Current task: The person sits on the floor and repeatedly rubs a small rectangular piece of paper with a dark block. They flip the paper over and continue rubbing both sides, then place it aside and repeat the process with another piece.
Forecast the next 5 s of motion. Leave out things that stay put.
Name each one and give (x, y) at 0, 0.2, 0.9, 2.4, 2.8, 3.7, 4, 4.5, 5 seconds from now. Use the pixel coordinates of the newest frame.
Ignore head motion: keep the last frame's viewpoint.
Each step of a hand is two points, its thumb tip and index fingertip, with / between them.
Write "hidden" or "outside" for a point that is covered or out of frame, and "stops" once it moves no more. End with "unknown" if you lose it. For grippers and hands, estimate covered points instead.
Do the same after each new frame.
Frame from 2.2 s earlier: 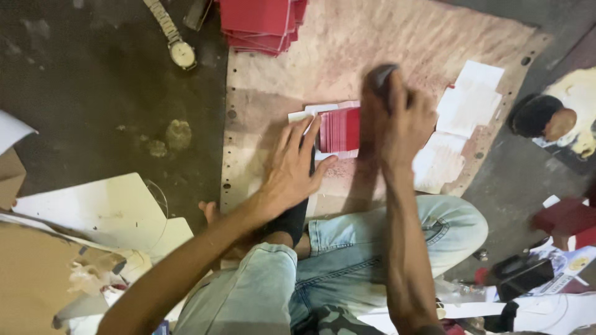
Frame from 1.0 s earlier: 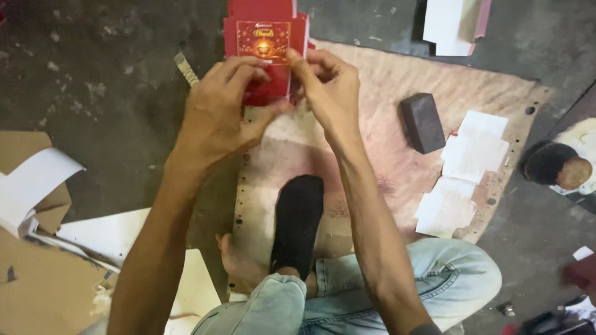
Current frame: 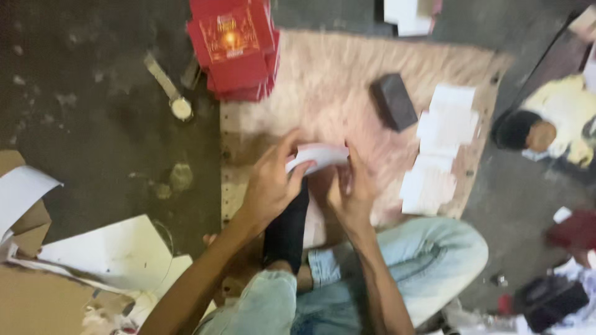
bundle of red-and-white box blanks: (319, 156) (296, 188) (309, 180) (317, 163) (313, 162) (317, 158) (314, 156) (302, 156) (325, 165)
left hand: (304, 167)/(296, 137) (262, 200)/(286, 181) (280, 203)/(297, 179) (322, 201)/(340, 165) (319, 200)/(331, 171) (334, 237)/(346, 184) (321, 236)/(322, 200) (306, 197)/(305, 160) (334, 205)/(349, 150)
right hand: (336, 173)/(355, 143) (318, 200)/(325, 162) (332, 176)/(334, 175) (342, 169)/(346, 147) (368, 130)/(380, 117) (399, 140)/(402, 133) (379, 123)/(390, 116) (335, 177)/(347, 152) (363, 155)/(404, 130)

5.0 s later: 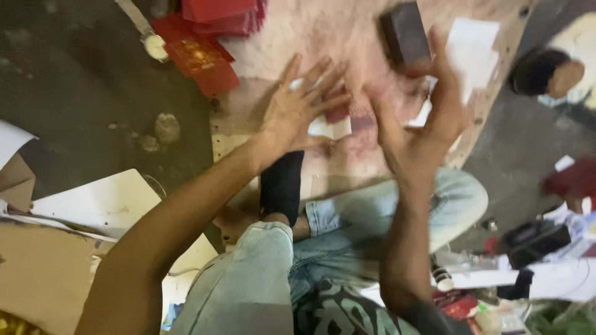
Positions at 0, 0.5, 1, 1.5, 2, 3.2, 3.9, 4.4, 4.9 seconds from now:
dark rubbing block: (406, 36) (401, 34) (345, 96) (358, 96) (393, 28) stops
bundle of red-and-white box blanks: (324, 112) (322, 104) (316, 108) (318, 107) (324, 107) (301, 135) (326, 107) (300, 112) (305, 106)
left hand: (333, 154)/(350, 94) (333, 146)/(339, 87) (319, 146)/(311, 86) (315, 123)/(295, 76) (327, 103)/(331, 68) (273, 151)/(298, 134) (311, 132)/(323, 106) (306, 120)/(300, 110) (301, 118)/(295, 104)
right hand: (367, 97)/(416, 66) (382, 36)/(422, 10) (343, 100)/(368, 78) (338, 101)/(372, 69) (347, 101)/(366, 73) (317, 172)/(316, 115) (344, 113)/(353, 110) (303, 125)/(305, 116) (309, 133)/(313, 108)

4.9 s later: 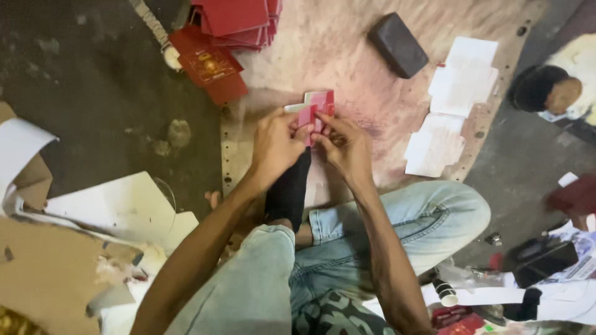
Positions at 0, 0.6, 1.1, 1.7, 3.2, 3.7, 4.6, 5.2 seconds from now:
dark rubbing block: (399, 45) (399, 45) (399, 45) (399, 45) (393, 44) (364, 104) (351, 106) (400, 45)
bundle of red-and-white box blanks: (312, 116) (326, 118) (326, 117) (328, 117) (321, 116) (320, 116) (318, 117) (325, 112)
left hand: (309, 128)/(303, 115) (338, 122)/(323, 115) (341, 122)/(325, 112) (340, 122)/(325, 111) (328, 171)/(340, 126) (322, 163)/(327, 127) (313, 163)/(313, 132) (348, 134)/(328, 95)
right hand: (316, 143)/(320, 119) (407, 101)/(409, 89) (374, 66)/(373, 62) (399, 102)/(384, 99) (382, 56)/(412, 39) (358, 97)/(381, 81) (340, 107)/(366, 83) (353, 120)/(364, 101)

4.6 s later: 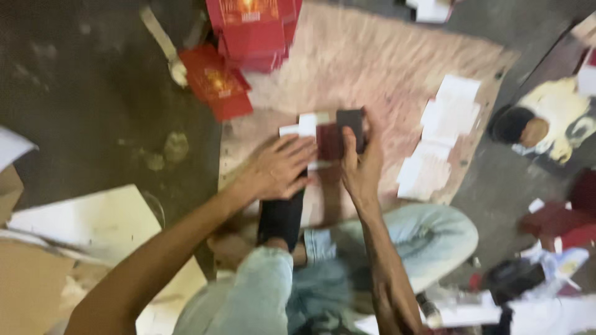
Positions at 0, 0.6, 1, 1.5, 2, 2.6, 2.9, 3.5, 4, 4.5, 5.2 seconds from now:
dark rubbing block: (350, 131) (398, 80) stops
bundle of red-and-white box blanks: (317, 140) (325, 135) (333, 147) (303, 171) (307, 168) (320, 134) (306, 141) (323, 140) (322, 140) (327, 143) (315, 138)
left hand: (310, 185)/(311, 154) (348, 158)/(328, 120) (310, 154)/(308, 139) (273, 177)/(294, 159) (281, 185)/(301, 161) (310, 161)/(310, 136) (298, 151)/(291, 140) (329, 147)/(313, 139) (330, 143)/(318, 135) (333, 139)/(320, 126) (306, 146)/(305, 117)
right hand: (340, 132)/(365, 111) (351, 145)/(362, 128) (335, 170)/(355, 137) (325, 192)/(324, 140) (333, 168)/(332, 167) (328, 158)/(332, 145) (304, 162)/(309, 145) (348, 162)/(344, 128) (386, 103)/(376, 97) (444, 168)/(428, 155) (331, 149)/(341, 146)

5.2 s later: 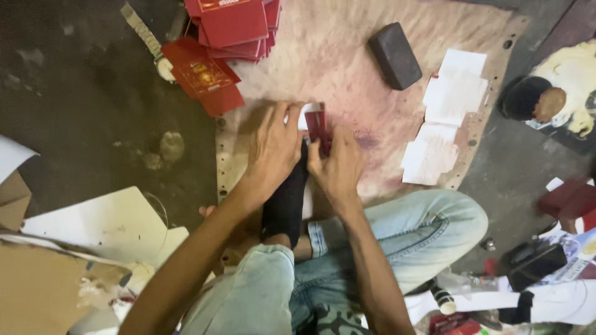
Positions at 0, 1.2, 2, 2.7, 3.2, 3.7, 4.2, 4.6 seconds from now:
dark rubbing block: (395, 56) (394, 47) (342, 118) (345, 99) (392, 64) stops
bundle of red-and-white box blanks: (311, 126) (320, 127) (309, 126) (316, 129) (321, 124) (341, 98) outside outside
single red printed box blank: (203, 75) (203, 75) (203, 75) (203, 75) (203, 75) (203, 75) (208, 88) (248, 24)
left hand: (303, 135)/(300, 104) (322, 178)/(328, 137) (315, 174)/(319, 140) (319, 161)/(303, 124) (322, 141)/(294, 101) (275, 116)/(258, 82) (218, 120)/(208, 92) (247, 111)/(229, 61)
right hand: (329, 136)/(340, 132) (375, 57)/(410, 32) (338, 122)/(359, 101) (342, 114)/(355, 88) (326, 148)/(348, 117) (375, 87)/(384, 68) outside (249, 14)/outside

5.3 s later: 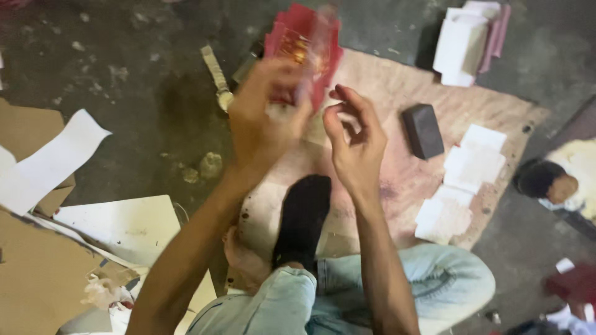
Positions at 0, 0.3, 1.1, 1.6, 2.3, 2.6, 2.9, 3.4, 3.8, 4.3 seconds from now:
bundle of red-and-white box blanks: (315, 56) (362, 183) (329, 195) (319, 201) (343, 190) (350, 180) (340, 174) (342, 179) stops
left hand: (312, 102)/(302, 87) (349, 187)/(345, 137) (307, 194)/(322, 182) (287, 205)/(310, 190) (310, 209)/(324, 190) (323, 200)/(334, 177) (347, 188)/(341, 177) (345, 181)/(341, 165) (336, 215)/(364, 187) (342, 215)/(367, 186)
right hand: (341, 112)/(353, 92) (368, 191)/(366, 181) (337, 204)/(359, 178) (348, 219)/(339, 176) (358, 194)/(361, 189) (362, 187)/(371, 186) (341, 187)/(349, 184) (335, 193)/(344, 172) (365, 189)/(374, 169) (416, 158)/(415, 159)

